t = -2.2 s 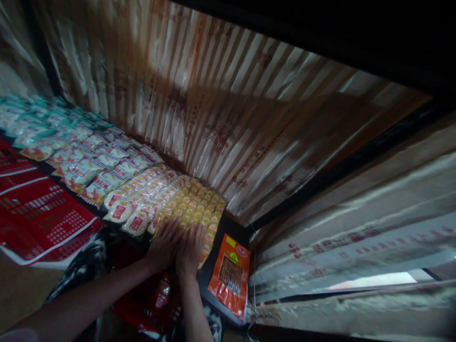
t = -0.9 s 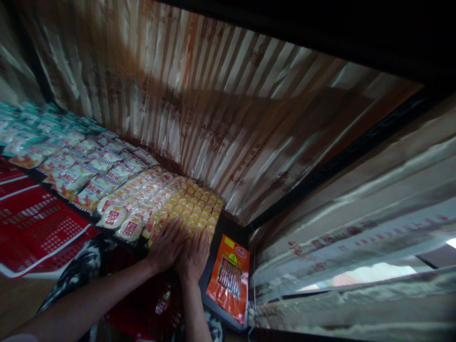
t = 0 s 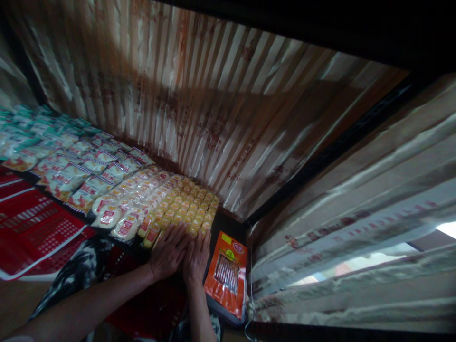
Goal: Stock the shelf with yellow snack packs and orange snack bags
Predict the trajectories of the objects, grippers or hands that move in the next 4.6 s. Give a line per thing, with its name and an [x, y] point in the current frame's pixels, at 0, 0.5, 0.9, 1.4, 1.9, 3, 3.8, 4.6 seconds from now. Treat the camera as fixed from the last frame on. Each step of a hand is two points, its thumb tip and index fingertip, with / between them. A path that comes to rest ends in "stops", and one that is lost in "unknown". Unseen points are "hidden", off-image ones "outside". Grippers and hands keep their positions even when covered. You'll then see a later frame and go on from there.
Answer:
left hand: [186, 250]/[193, 236] [184, 222]/[186, 212] [184, 218]/[186, 208] [187, 205]/[191, 197] [197, 202]/[198, 195] [205, 207]/[208, 200] [207, 206]/[209, 200] [204, 214]/[210, 207]
right hand: [192, 244]/[202, 230] [192, 222]/[192, 214] [191, 217]/[194, 207] [191, 203]/[193, 197] [201, 203]/[204, 196] [219, 204]/[219, 201] [221, 206]/[219, 202] unknown

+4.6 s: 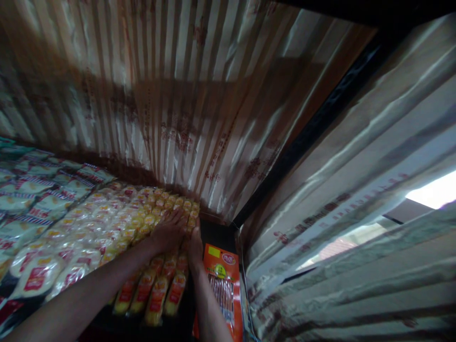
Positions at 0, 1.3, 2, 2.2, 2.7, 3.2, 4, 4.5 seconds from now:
left hand: [182, 230]/[189, 219] [174, 248]/[180, 237] [174, 248]/[178, 237] [166, 254]/[169, 235] [158, 261]/[161, 241] [158, 261]/[162, 243] [154, 299]/[160, 271] [150, 310]/[157, 282]

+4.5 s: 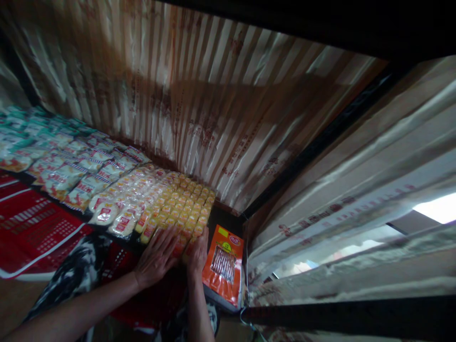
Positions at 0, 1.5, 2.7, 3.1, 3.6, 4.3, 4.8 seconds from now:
left hand: [174, 255]/[181, 237] [179, 248]/[183, 230] stops
right hand: [202, 239]/[204, 227] [189, 248]/[203, 237] [197, 247]/[204, 237] [197, 245]/[200, 236] [200, 242]/[204, 234] [201, 230]/[206, 222] [207, 223]/[211, 217]

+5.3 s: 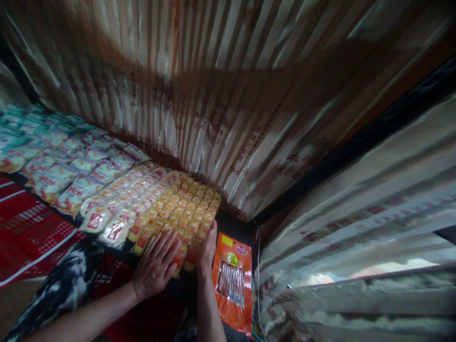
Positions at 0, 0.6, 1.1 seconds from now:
right hand: [213, 231]/[215, 222] [216, 227]/[216, 218] [216, 256]/[217, 241]

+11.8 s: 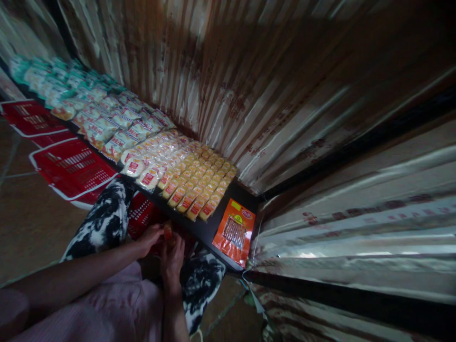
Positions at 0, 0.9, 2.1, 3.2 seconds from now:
small yellow snack pack: [167, 233] [177, 229] [207, 220] [209, 212]
left hand: [167, 233]/[168, 229] [173, 235]/[176, 229] [197, 231]/[204, 221] [193, 227]/[206, 222]
right hand: [169, 244]/[172, 234] [180, 243]/[178, 241] [209, 227]/[212, 221] [208, 220]/[209, 218]

